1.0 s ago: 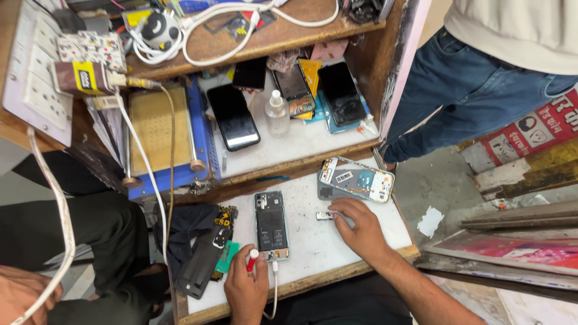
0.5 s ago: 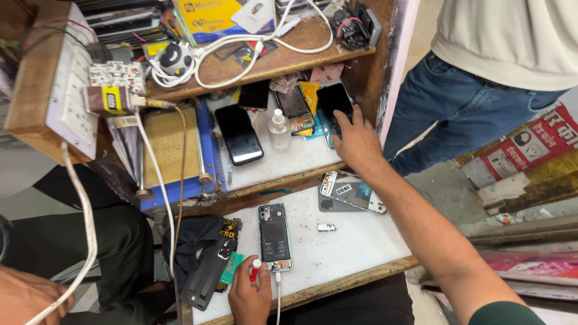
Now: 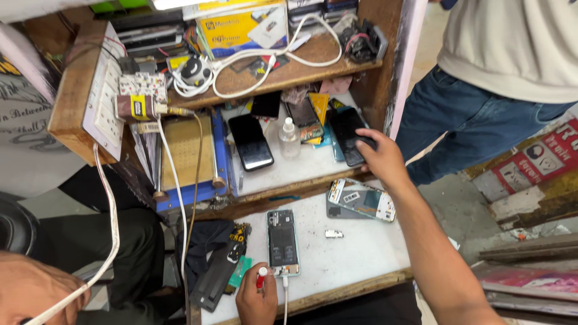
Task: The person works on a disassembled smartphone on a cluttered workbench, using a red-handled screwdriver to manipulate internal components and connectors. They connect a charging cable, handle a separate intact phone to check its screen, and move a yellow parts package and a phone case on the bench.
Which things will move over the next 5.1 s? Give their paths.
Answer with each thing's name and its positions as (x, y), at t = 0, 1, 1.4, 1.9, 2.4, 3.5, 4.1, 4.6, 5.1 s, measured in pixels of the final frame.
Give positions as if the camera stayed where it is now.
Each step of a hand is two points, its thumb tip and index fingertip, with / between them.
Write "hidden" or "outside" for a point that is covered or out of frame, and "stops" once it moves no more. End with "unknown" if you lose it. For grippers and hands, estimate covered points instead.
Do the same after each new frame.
red-handled screwdriver: (261, 279) (196, 181) (168, 159) (196, 161) (261, 286) (260, 283) stops
black smartphone: (350, 136) (216, 153) (187, 143) (188, 142) (188, 149) stops
left hand: (270, 270)/(264, 263) (212, 175)/(214, 176) (179, 156)/(169, 156) (210, 167)/(186, 166) (268, 266)/(263, 259) (268, 272)/(263, 273) stops
right hand: (357, 146)/(357, 135) (326, 262)/(322, 238) (326, 261)/(321, 238) (324, 264)/(318, 244) (341, 259)/(332, 256) (346, 249)/(340, 245) stops

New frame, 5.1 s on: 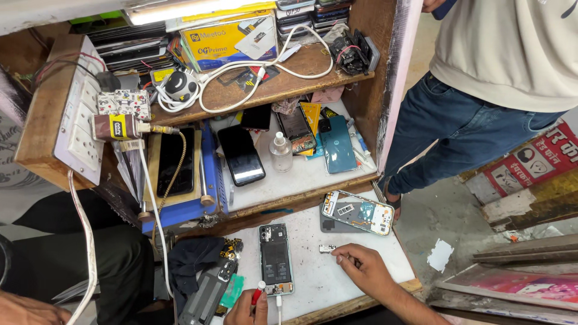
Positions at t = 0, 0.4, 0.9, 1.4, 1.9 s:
right hand: (340, 260)/(335, 255) (355, 244)/(356, 226) (376, 200)/(400, 165) (369, 219)/(379, 193) (393, 203)/(412, 173)

